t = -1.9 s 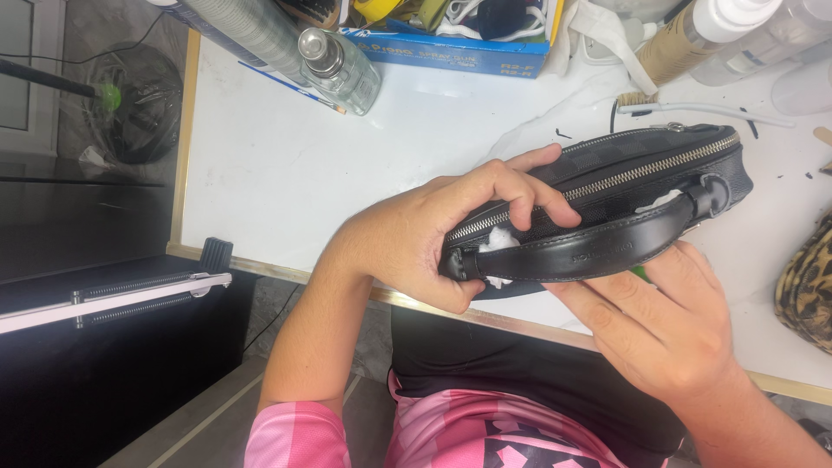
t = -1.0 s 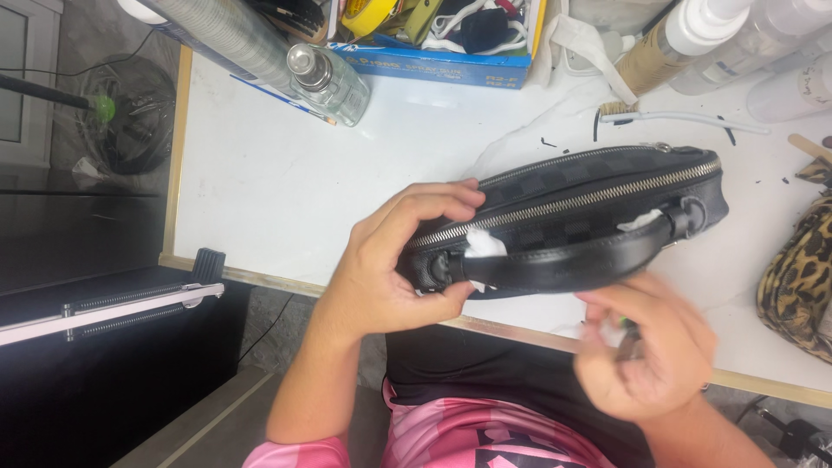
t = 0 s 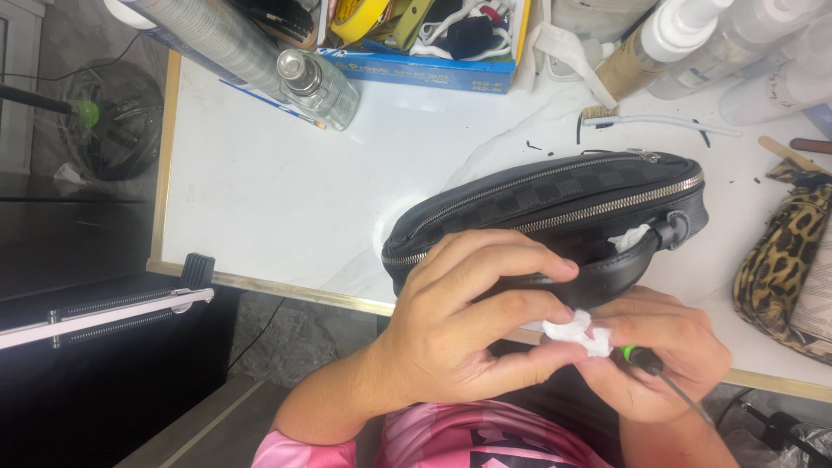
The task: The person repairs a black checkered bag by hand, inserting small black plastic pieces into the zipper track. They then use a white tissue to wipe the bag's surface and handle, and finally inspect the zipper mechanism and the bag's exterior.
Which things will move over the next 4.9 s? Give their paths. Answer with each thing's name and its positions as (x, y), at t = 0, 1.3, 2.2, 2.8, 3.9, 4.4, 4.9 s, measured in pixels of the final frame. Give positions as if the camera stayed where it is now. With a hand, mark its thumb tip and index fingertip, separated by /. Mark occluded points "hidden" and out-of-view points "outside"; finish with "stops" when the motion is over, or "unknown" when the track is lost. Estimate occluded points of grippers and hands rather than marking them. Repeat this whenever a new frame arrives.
black checkered bag: (546, 214) (540, 184) stops
green-handled screwdriver: (637, 356) (666, 297) (667, 296) (595, 314) (675, 302) (650, 308) (721, 293)
white tissue: (576, 333) (569, 247) (605, 279) (618, 300) (622, 244) (599, 247) (633, 254)
left hand: (579, 349)/(560, 308) (549, 232)/(544, 206) (598, 264)/(604, 241) (593, 279)/(611, 269) (601, 297)/(576, 255) (588, 276)/(564, 236) (530, 246)/(524, 204)
right hand: (580, 352)/(612, 327) (669, 263)/(675, 250) (602, 275)/(607, 255) (628, 273)/(608, 278) (631, 282)/(618, 271) (587, 294)/(609, 271) (746, 257)/(754, 252)

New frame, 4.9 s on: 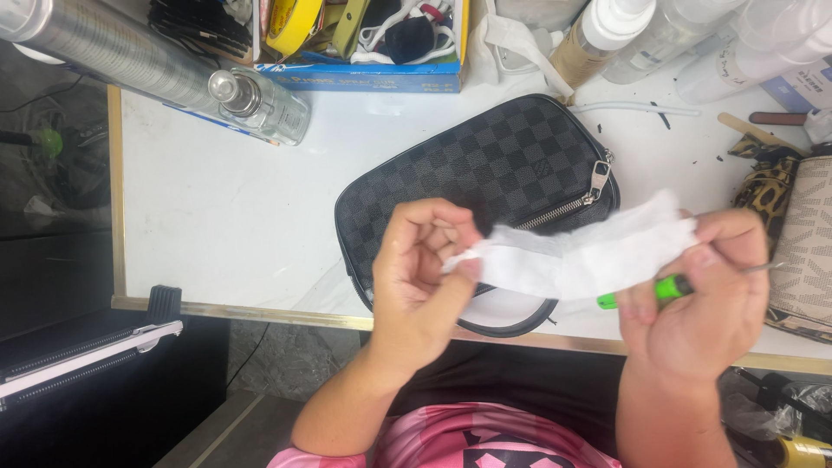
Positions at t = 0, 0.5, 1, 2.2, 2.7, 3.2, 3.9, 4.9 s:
green-handled screwdriver: (670, 287) (638, 303) (669, 307) (659, 312) (655, 313) (690, 272) (702, 243) (684, 249)
white tissue: (578, 256) (561, 283) (600, 280) (569, 280) (581, 299) (604, 280) (626, 208) (631, 186)
left hand: (477, 255)/(464, 215) (556, 307)/(554, 233) (577, 291)/(571, 286) (583, 299)/(582, 252) (576, 296)/(588, 276) (573, 300)/(570, 280) (243, 227)/(245, 223) unknown
right hand: (691, 248)/(697, 244) (641, 272)/(637, 272) (588, 275)/(639, 253) (595, 276)/(600, 257) (592, 285)/(603, 273) (644, 241)/(635, 238) (779, 179)/(768, 191) (656, 217)/(677, 205)

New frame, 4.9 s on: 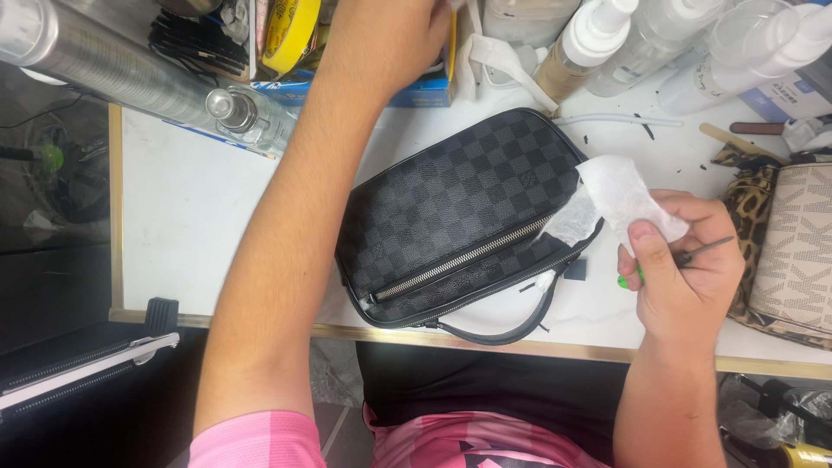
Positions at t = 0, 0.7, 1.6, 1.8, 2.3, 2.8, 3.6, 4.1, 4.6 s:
green-handled screwdriver: (670, 263) (691, 296) (661, 326) (653, 328) (664, 317) (662, 319) (653, 323) stops
white tissue: (618, 202) (638, 259) (586, 324) (592, 321) (571, 296) (596, 314) (582, 306) (568, 302) (582, 305)
right hand: (642, 231)/(663, 220) (638, 279)/(670, 250) (631, 333)/(625, 281) (594, 326)/(593, 294) (591, 295)/(609, 288) (595, 303)/(607, 291) (602, 309)/(599, 282) (593, 307)/(595, 284) (597, 316)/(595, 290)

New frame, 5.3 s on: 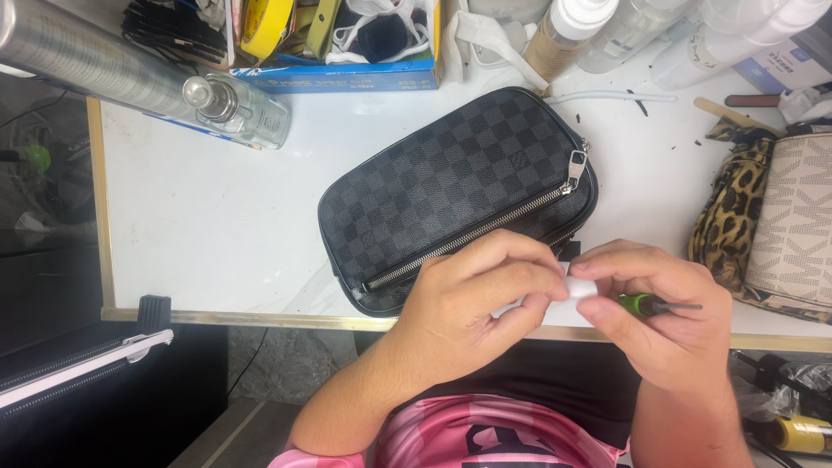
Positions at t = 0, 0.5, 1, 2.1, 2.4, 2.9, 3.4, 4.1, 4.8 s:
green-handled screwdriver: (640, 304) (646, 303) (649, 306) (653, 309) (644, 304) (647, 302) (648, 303) (635, 290) (668, 272)
white tissue: (577, 287) (571, 290) (564, 291) (573, 286) (565, 283) (568, 272) (564, 283) (559, 273) (598, 238)
left hand: (555, 296)/(561, 289) (563, 301)/(569, 267) (564, 295)/(562, 257) (566, 315)/(561, 290) (556, 291)/(552, 265) (561, 294)/(547, 269) (570, 306)/(565, 266) (554, 301)/(540, 268) (453, 341)/(459, 322)
right hand: (586, 303)/(591, 273) (603, 305)/(604, 264) (600, 309)/(604, 273) (582, 296)/(594, 278) (572, 295)/(586, 261) (579, 277)/(597, 253) (582, 281)/(584, 267) (574, 276)/(573, 263) (616, 247)/(609, 230)

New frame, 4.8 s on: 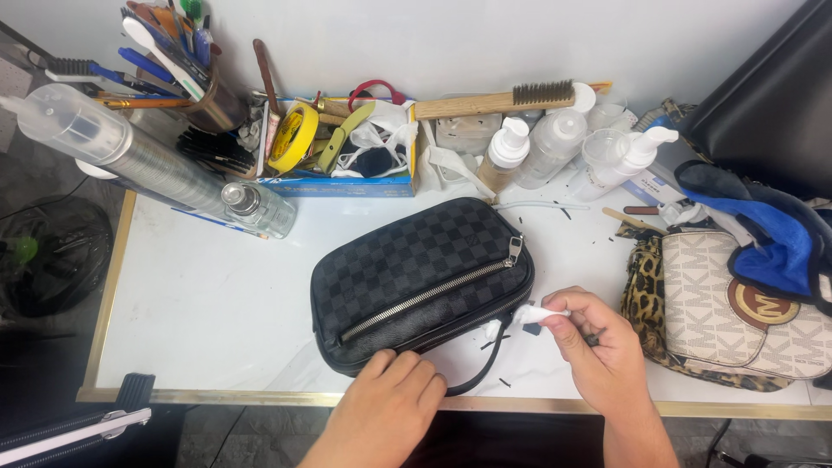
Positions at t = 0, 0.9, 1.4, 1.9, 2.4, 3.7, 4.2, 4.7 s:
black checkered bag: (421, 283) (482, 286) (464, 280) (465, 266) (460, 255) (460, 255) (455, 265) (456, 264)
green-handled screwdriver: (591, 341) (545, 351) (512, 319) (481, 318) (497, 316) (510, 269) (528, 260) (529, 260)
white tissue: (538, 315) (488, 333) (469, 320) (445, 304) (446, 301) (425, 320) stops
left hand: (427, 406)/(431, 388) (442, 355)/(447, 324) (418, 338)/(446, 296) (421, 306)/(427, 282) (419, 298)/(417, 285) (418, 298)/(424, 292) stops
right hand: (552, 321)/(546, 308) (499, 337)/(500, 322) (465, 305)/(461, 288) (433, 317)/(432, 294) (435, 312)/(464, 284) (438, 328)/(446, 318) (451, 313)/(449, 300) (455, 314)/(446, 296)

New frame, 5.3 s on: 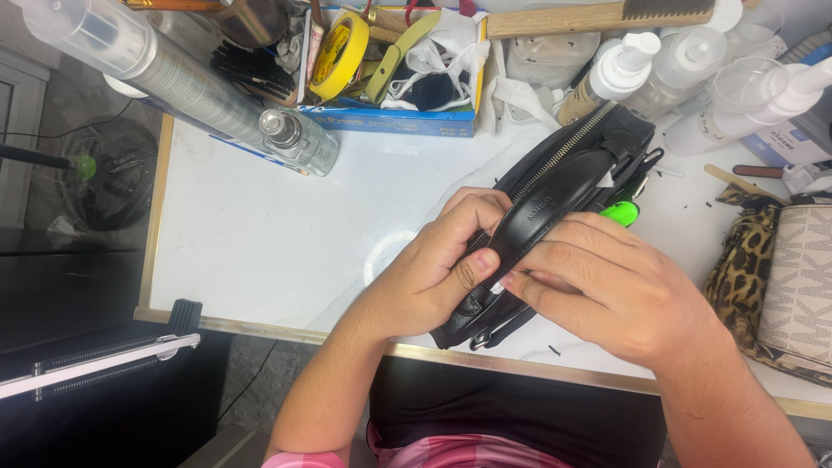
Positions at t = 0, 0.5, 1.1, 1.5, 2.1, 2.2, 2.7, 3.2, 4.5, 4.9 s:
green-handled screwdriver: (616, 216) (657, 225) (632, 215) (669, 209) (655, 221) (649, 214) (627, 224) (660, 220) (671, 230) (666, 238)
left hand: (501, 255)/(499, 247) (490, 243)/(506, 227) (504, 251)/(504, 243) (500, 247)/(505, 238) (508, 251)/(510, 246) (508, 252)/(510, 244) (511, 246)/(512, 245) stops
right hand: (510, 298)/(518, 276) (538, 293)/(521, 261) (514, 294)/(518, 271) (545, 291)/(537, 259) (526, 283)/(531, 269) (522, 288)/(532, 274) (520, 302)/(523, 285) (535, 287)/(549, 271) (537, 291)/(551, 277) (538, 296)/(543, 273)

